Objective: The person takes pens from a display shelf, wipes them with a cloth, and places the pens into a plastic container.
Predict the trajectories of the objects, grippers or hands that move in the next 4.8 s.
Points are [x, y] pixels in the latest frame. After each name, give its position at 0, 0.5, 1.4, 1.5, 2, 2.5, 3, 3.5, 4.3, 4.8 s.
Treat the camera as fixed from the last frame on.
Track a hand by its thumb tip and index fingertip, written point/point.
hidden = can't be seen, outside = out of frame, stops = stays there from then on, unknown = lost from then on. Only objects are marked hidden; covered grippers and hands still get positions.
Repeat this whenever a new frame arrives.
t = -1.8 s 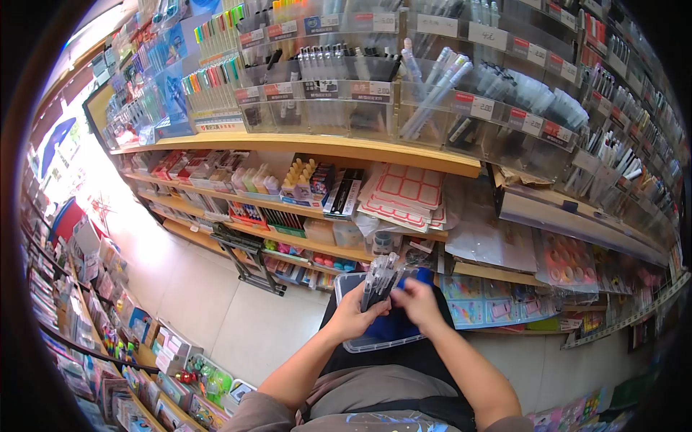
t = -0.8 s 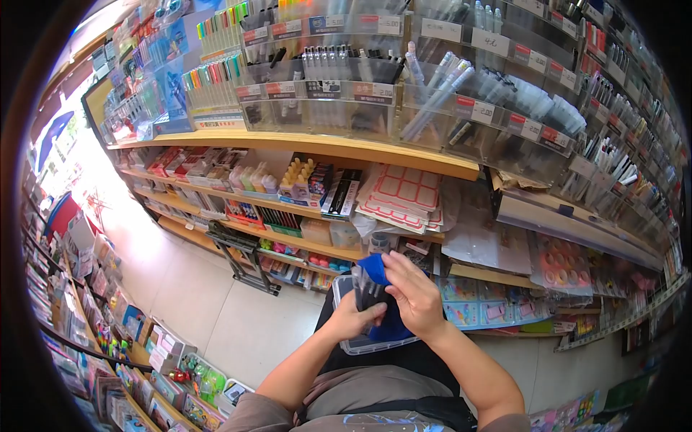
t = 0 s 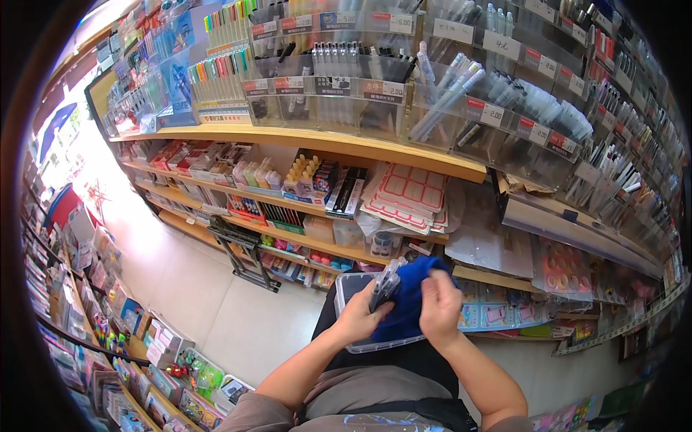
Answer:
bunch of black gel pens: [384, 287] [376, 282] [379, 285] [374, 280] [383, 285] [379, 281] [374, 278] [353, 269] [389, 289] [390, 289]
left hand: [391, 307]/[391, 285] [388, 300]/[384, 302] [390, 304]/[386, 308] [388, 299]/[385, 303] [396, 302]/[395, 303] [390, 300]/[386, 300] [389, 294]/[390, 292] [373, 276]/[373, 271] [400, 307]/[397, 307] [398, 307]/[389, 311]
right hand: [420, 280]/[421, 275] [431, 273]/[430, 280] [427, 270]/[424, 277] [437, 265]/[428, 261] [405, 270]/[400, 265] [402, 275]/[393, 277] [388, 299]/[378, 303] [418, 315]/[409, 317] [439, 247]/[424, 249] [433, 250]/[417, 248]

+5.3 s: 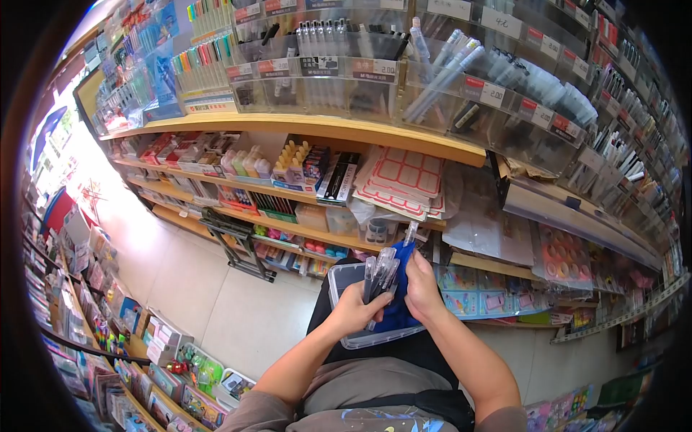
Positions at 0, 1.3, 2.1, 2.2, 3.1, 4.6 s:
bunch of black gel pens: [379, 280] [352, 261] [348, 259] [349, 258] [344, 258] [397, 281]
blue cloth: [399, 288] [405, 294] [413, 292] [413, 291] [408, 306] [423, 300]
left hand: [390, 296]/[388, 301] [371, 266]/[380, 261] [367, 260]/[378, 255] [368, 261]/[378, 256] [358, 259]/[369, 260] [407, 301]/[404, 306]
right hand: [409, 252]/[395, 247] [396, 288]/[401, 289] [383, 293]/[386, 286] [379, 295]/[379, 291] [403, 333]/[412, 329] [454, 257]/[440, 256]

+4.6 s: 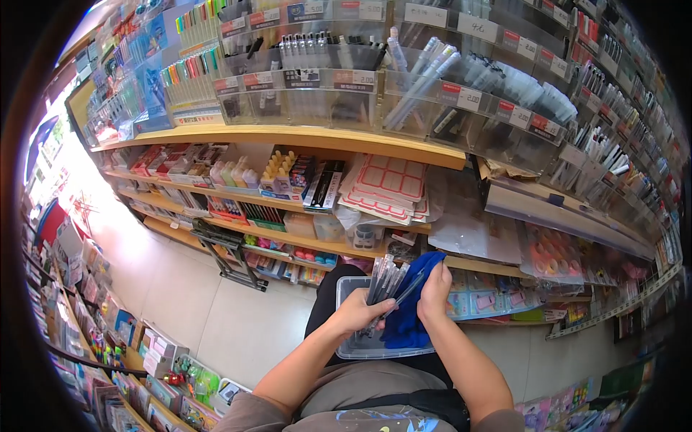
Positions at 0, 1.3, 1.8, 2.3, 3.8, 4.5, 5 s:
bunch of black gel pens: [384, 284] [340, 269] [344, 269] [390, 293] [368, 275] [347, 266] [387, 292]
left hand: [394, 303]/[392, 308] [357, 272]/[366, 270] [361, 273]/[369, 273] [400, 310]/[395, 314] [383, 282]/[390, 282] [362, 268]/[372, 266] [399, 308]/[391, 312]
right hand: [440, 258]/[426, 259] [382, 307]/[386, 310] [387, 306]/[389, 314] [422, 273]/[413, 271] [389, 294]/[381, 299] [383, 311]/[386, 327] [411, 279]/[406, 274]

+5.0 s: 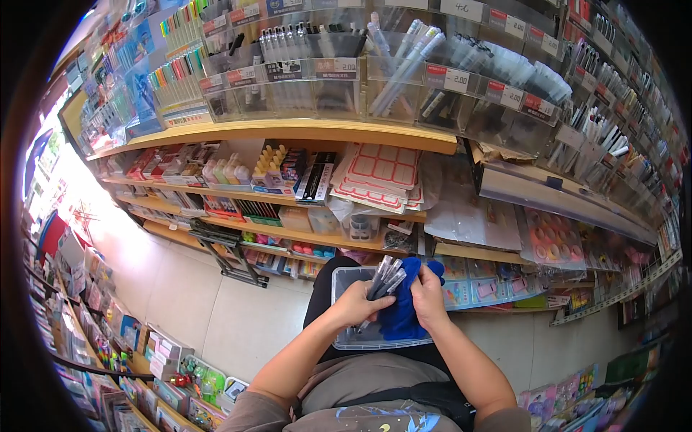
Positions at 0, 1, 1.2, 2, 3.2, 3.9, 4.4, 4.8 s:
bunch of black gel pens: [383, 283] [373, 275] [365, 269] [356, 265] [375, 277] [375, 279] [375, 278] [369, 274]
left hand: [395, 300]/[387, 304] [386, 284]/[387, 289] [380, 275]/[385, 278] [369, 269]/[379, 265] [390, 289]/[385, 296] [389, 286]/[394, 291] [387, 284]/[393, 292] [384, 279]/[388, 288]
right hand: [407, 269]/[402, 264] [404, 271]/[400, 264] [399, 277]/[389, 273] [382, 295]/[393, 290] [387, 269]/[392, 259] [432, 244]/[433, 237] [425, 249]/[409, 248] [400, 260]/[390, 255]

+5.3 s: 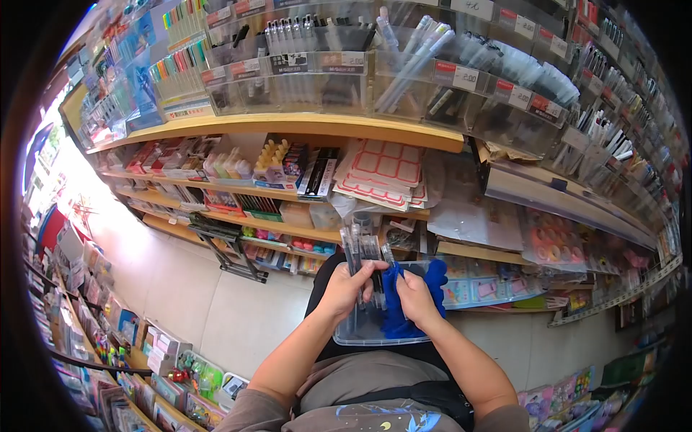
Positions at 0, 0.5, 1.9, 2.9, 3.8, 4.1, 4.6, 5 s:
bunch of black gel pens: [363, 262] [364, 264] [378, 278] [371, 262] [349, 257] [368, 260] [390, 283] [384, 282]
left hand: [371, 262]/[384, 266] [372, 265]/[383, 271] [391, 285]/[392, 292] [381, 267]/[391, 273] [351, 253]/[367, 257] [381, 269]/[388, 277] [398, 296]/[396, 301] [395, 294]/[392, 302]
right hand: [397, 273]/[389, 281] [388, 278]/[391, 277] [432, 235]/[419, 238] [396, 280]/[402, 274] [425, 292]/[427, 284] [447, 267]/[445, 261] [448, 236]/[439, 241] [422, 248]/[417, 248]

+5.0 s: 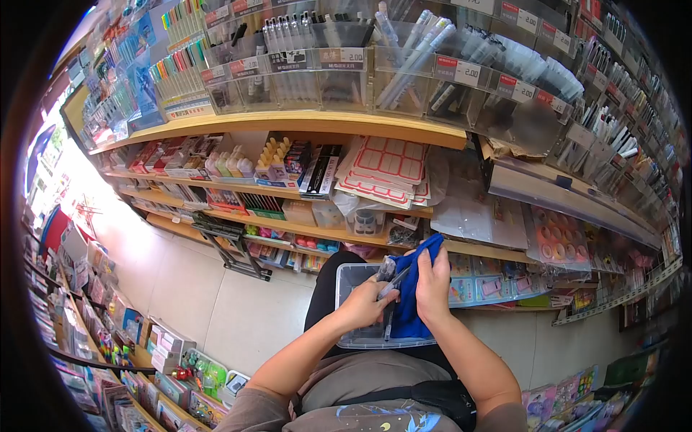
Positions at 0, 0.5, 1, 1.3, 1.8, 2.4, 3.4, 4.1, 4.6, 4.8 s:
bunch of black gel pens: [386, 281] [386, 281] [367, 263] [349, 259] [367, 264] [387, 283] [402, 295] [425, 270] [419, 284] [416, 290]
blue cloth: [413, 289] [411, 294] [419, 297] [422, 297] stops
left hand: [397, 293]/[394, 301] [395, 296]/[393, 292] [381, 269]/[386, 274] [351, 257]/[358, 257] [373, 264]/[381, 267] [361, 256]/[358, 229] [417, 261]/[415, 258] [424, 312]/[425, 285] [413, 321]/[403, 318] [410, 326]/[401, 322]
right hand: [425, 247]/[419, 246] [400, 267]/[398, 259] [387, 301]/[396, 278] [399, 312]/[403, 290] [408, 285]/[407, 264] [378, 311]/[377, 305] [376, 310]/[372, 302] [404, 279]/[407, 277] [423, 274]/[422, 253] [414, 280]/[418, 267]

